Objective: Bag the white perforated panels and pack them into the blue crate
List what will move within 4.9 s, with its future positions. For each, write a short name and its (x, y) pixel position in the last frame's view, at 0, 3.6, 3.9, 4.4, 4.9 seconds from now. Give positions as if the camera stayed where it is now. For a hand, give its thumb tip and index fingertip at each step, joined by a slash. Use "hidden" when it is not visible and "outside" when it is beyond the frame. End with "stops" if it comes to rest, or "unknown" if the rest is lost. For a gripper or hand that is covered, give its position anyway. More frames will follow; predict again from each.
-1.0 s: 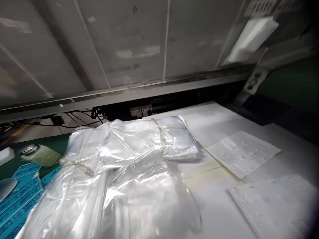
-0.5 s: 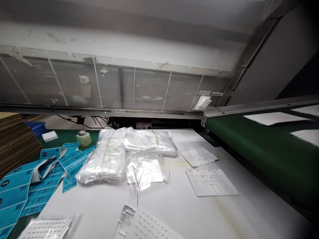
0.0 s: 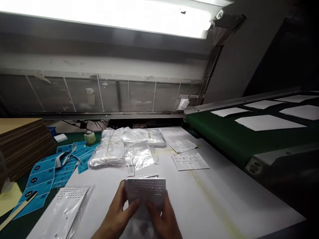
white perforated panel stack: (146, 195) (164, 177) (145, 172) (144, 192) (147, 192)
clear plastic bag: (140, 159) (135, 157) (139, 170) (144, 176) (150, 186)
left hand: (140, 196)/(136, 180) (134, 149)/(136, 150) (141, 155)/(142, 155) (139, 168)/(141, 168) (146, 181)/(151, 179)
right hand: (152, 199)/(154, 185) (167, 176)/(164, 174) (141, 165)/(141, 163) (150, 168)/(144, 174) (148, 180)/(146, 183)

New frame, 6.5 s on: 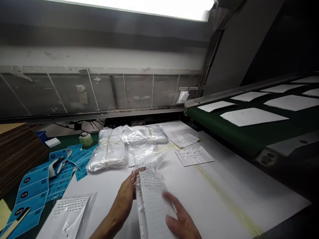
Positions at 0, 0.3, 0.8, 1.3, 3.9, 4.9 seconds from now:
white perforated panel stack: (156, 206) (159, 197) (156, 193) (159, 198) hidden hidden
clear plastic bag: (152, 196) (158, 190) (155, 183) (157, 189) hidden hidden
white perforated panel: (252, 117) (252, 117) (252, 117) (252, 117) (252, 117) (192, 157)
white perforated panel: (216, 106) (216, 106) (216, 106) (216, 106) (216, 106) (141, 159)
left hand: (136, 171)/(143, 168) (139, 199)/(140, 170) (146, 196)/(152, 182) (149, 203)/(150, 188) (205, 159)/(198, 149) (147, 137)/(151, 151)

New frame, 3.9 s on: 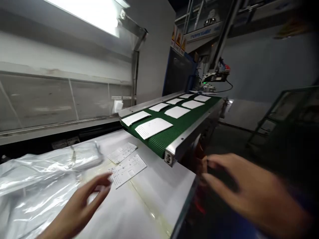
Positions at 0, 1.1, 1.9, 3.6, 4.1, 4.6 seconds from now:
white perforated panel: (153, 127) outside hidden hidden outside outside
white perforated panel: (136, 118) outside hidden hidden hidden hidden
clear plastic bag: hidden hidden outside (36, 221) outside outside
left hand: (110, 189)/(110, 174) outside/(10, 220) unknown
right hand: (214, 178)/(212, 159) (65, 214)/(38, 208) unknown

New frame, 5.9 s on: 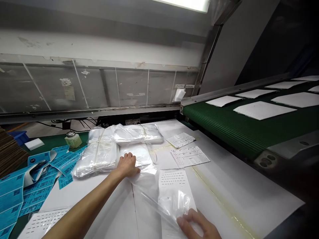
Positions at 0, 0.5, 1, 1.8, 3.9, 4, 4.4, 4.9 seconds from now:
white perforated panel: hidden hidden (137, 189) (140, 206) (150, 214) (150, 210) (145, 202) (156, 199)
clear plastic bag: (159, 196) (157, 181) (114, 214) outside (142, 204) (146, 204) (144, 192) (155, 188)
left hand: (140, 169)/(137, 163) (129, 153)/(128, 157) (117, 189)/(119, 190) (109, 215)/(113, 227) (128, 198)/(131, 182) (125, 201)/(128, 185) (128, 197)/(127, 187) (142, 194)/(144, 184)

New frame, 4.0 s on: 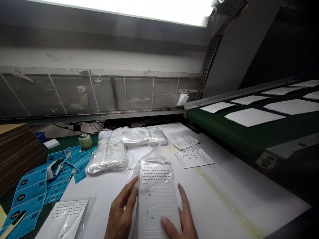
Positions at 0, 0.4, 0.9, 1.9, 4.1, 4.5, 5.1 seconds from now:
white perforated panel: (158, 199) (154, 192) (163, 191) (162, 196) (112, 212) (106, 215) hidden
clear plastic bag: (155, 193) (154, 182) (163, 181) (165, 183) (110, 219) (105, 214) hidden
white perforated panel: (254, 117) (254, 117) (254, 117) (254, 117) (254, 117) (254, 117) (237, 119)
left hand: (136, 191)/(138, 178) (139, 187)/(137, 180) (151, 185)/(152, 177) (150, 194)/(151, 186) outside (66, 173)/(67, 176) (175, 162)/(175, 165)

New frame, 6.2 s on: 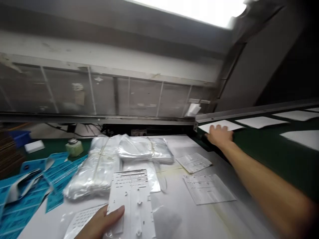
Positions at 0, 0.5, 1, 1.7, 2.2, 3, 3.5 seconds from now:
white perforated panel: (132, 204) hidden hidden hidden outside hidden hidden
white perforated panel: (221, 126) hidden outside outside outside outside outside
clear plastic bag: (145, 171) (145, 171) (145, 171) (145, 171) (137, 218) outside outside
left hand: (125, 203)/(129, 206) (95, 232)/outside outside outside (116, 238)/(120, 216) outside outside

